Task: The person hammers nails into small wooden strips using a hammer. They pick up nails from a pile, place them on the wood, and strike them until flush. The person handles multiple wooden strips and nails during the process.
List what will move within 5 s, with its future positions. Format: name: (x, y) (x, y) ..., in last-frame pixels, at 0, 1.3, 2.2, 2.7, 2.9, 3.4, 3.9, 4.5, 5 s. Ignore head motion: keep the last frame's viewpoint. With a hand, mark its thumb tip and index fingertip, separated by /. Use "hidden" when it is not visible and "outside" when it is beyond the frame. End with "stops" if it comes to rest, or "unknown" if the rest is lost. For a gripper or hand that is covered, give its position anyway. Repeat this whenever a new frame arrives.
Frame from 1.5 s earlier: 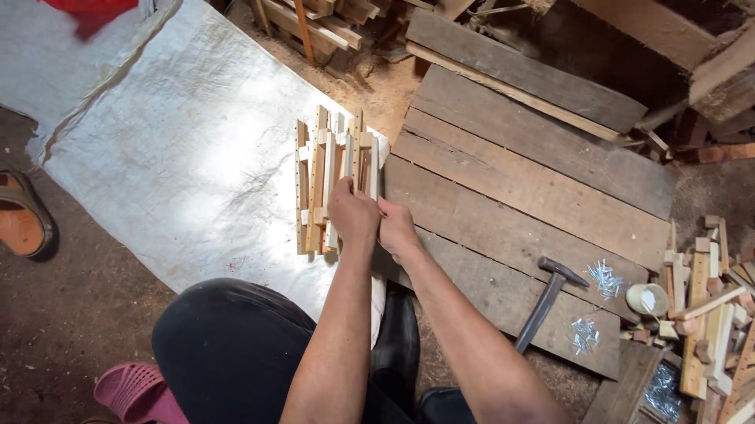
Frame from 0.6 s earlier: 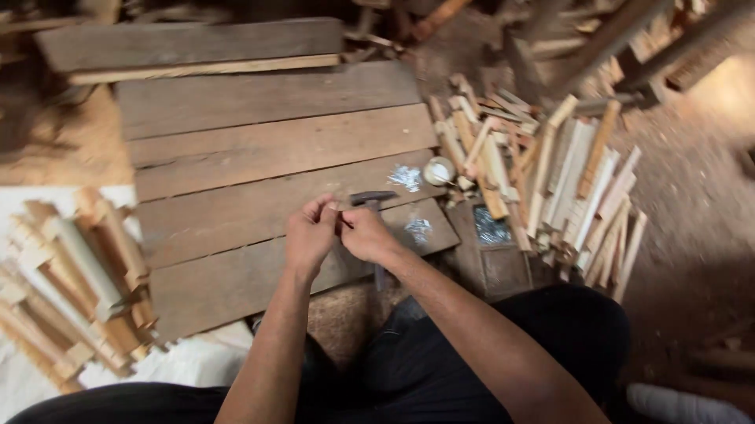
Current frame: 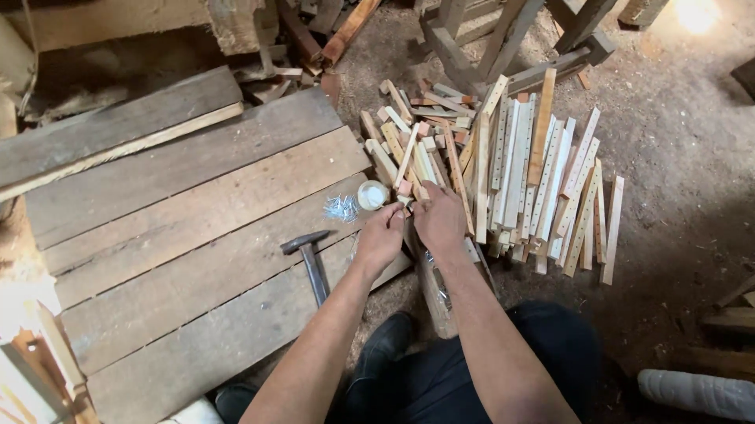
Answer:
hammer with dark handle: (313, 265) (313, 265) (313, 265) (313, 265) (313, 265) (313, 265) (313, 265) (318, 268) (291, 298)
pale wooden strip with end blocks: (410, 203) (446, 162) (266, 304) (264, 315) (264, 315) (256, 320) stops
left hand: (402, 211)/(406, 202) (415, 179)/(409, 171) (295, 277)/(289, 268) (288, 292)/(282, 281) (290, 291)/(283, 280) (272, 289)/(273, 277) (278, 287)/(281, 284) stops
right hand: (419, 206)/(425, 187) (493, 136)/(473, 156) (364, 260)/(362, 258) (361, 265)/(360, 264) (354, 264)/(358, 261) (284, 284)/(281, 279) (290, 283)/(295, 270) (314, 278)/(319, 295) (302, 319)/(297, 291)

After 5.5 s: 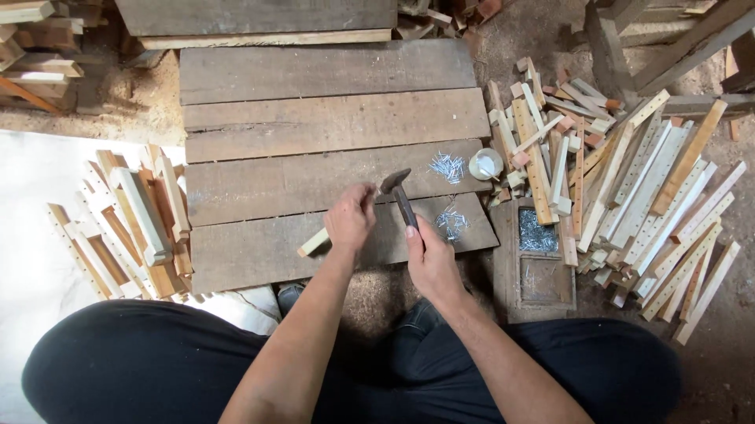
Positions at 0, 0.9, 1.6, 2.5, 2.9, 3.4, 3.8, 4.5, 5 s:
hammer with dark handle: (406, 210) (393, 184) (391, 187) (409, 211) (409, 211) (409, 211) (409, 211) (409, 211) (414, 203)
pale wooden strip with end blocks: (337, 224) (332, 211) stops
left hand: (371, 198)/(374, 192) (366, 180)/(364, 180) (359, 187)/(357, 170) (387, 187)/(384, 174) (428, 201)/(426, 190) (425, 191)/(426, 182) (404, 178)/(407, 169) (362, 175)/(365, 178) (359, 182)/(360, 181)
right hand: (412, 229)/(406, 214) (397, 204)/(390, 208) (395, 204)/(388, 212) (432, 203)/(429, 203) (446, 176)/(452, 172) (451, 171)/(451, 170) (423, 186)/(426, 186) (397, 192)/(403, 192) (408, 211)/(405, 220)

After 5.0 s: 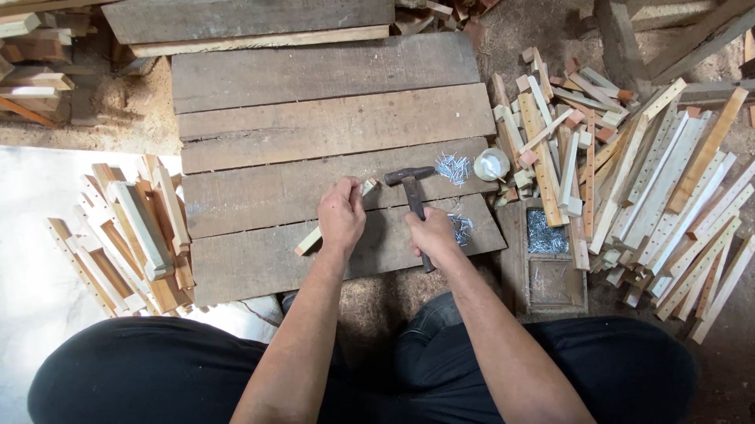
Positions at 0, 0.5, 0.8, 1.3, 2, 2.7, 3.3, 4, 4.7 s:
hammer with dark handle: (415, 208) (397, 200) (389, 207) (386, 207) (385, 207) (387, 197) (416, 208) (414, 218) (414, 218)
pale wooden strip with end blocks: (336, 217) (336, 218) (336, 218) (335, 220) (334, 223) (336, 217) (341, 218) (351, 199) (394, 237)
left hand: (358, 189)/(358, 188) (364, 195)/(365, 194) (363, 194)/(364, 192) (363, 197)/(364, 192) (360, 199)/(355, 182) (359, 197)/(356, 180) (361, 196)/(357, 200) (383, 221)/(390, 209) (430, 233)/(424, 223)
right hand: (409, 217)/(406, 226) (406, 224)/(395, 207) (397, 229)/(393, 236) (392, 226)/(389, 240) (389, 224)/(397, 234) (385, 216)/(398, 232) (416, 216)/(407, 227) (395, 211)/(391, 207) (452, 230)/(450, 227)

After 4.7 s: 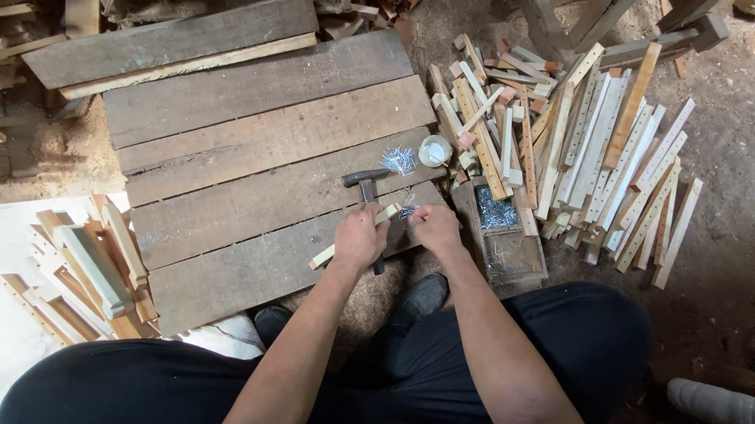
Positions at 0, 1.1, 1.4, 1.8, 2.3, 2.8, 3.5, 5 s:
hammer with dark handle: (370, 212) (370, 212) (370, 212) (370, 212) (367, 200) (316, 192) (317, 190) (362, 212)
pale wooden strip with end blocks: (355, 236) (281, 222) stops
left hand: (386, 225)/(380, 216) (306, 197)/(299, 186) (308, 195)/(310, 196) (302, 191)/(305, 188) (303, 193)/(304, 189) (306, 192)/(305, 186) (299, 197)/(297, 185) (379, 202)/(379, 194)
right hand: (411, 219)/(409, 217) (322, 193)/(317, 176) (321, 193)/(319, 177) (345, 187)/(347, 179) (363, 206)/(360, 218) (330, 212)/(323, 188) (329, 210)/(322, 183) (402, 175)/(402, 175)

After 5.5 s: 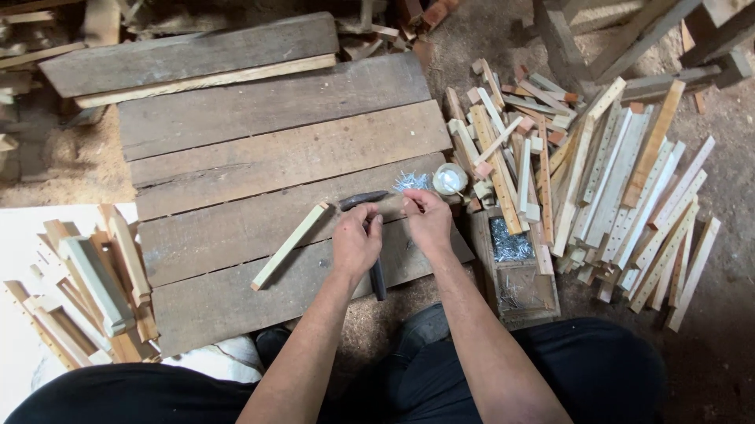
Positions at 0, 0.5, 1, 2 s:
hammer with dark handle: (372, 238) (372, 238) (370, 232) (327, 227)
left hand: (380, 215)/(379, 209) (334, 221)/(337, 222) (309, 215)/(311, 214) (316, 216)/(315, 220)
right hand: (406, 201)/(404, 192) (340, 230)/(344, 208) (359, 243)/(376, 238) (346, 251)/(334, 226)

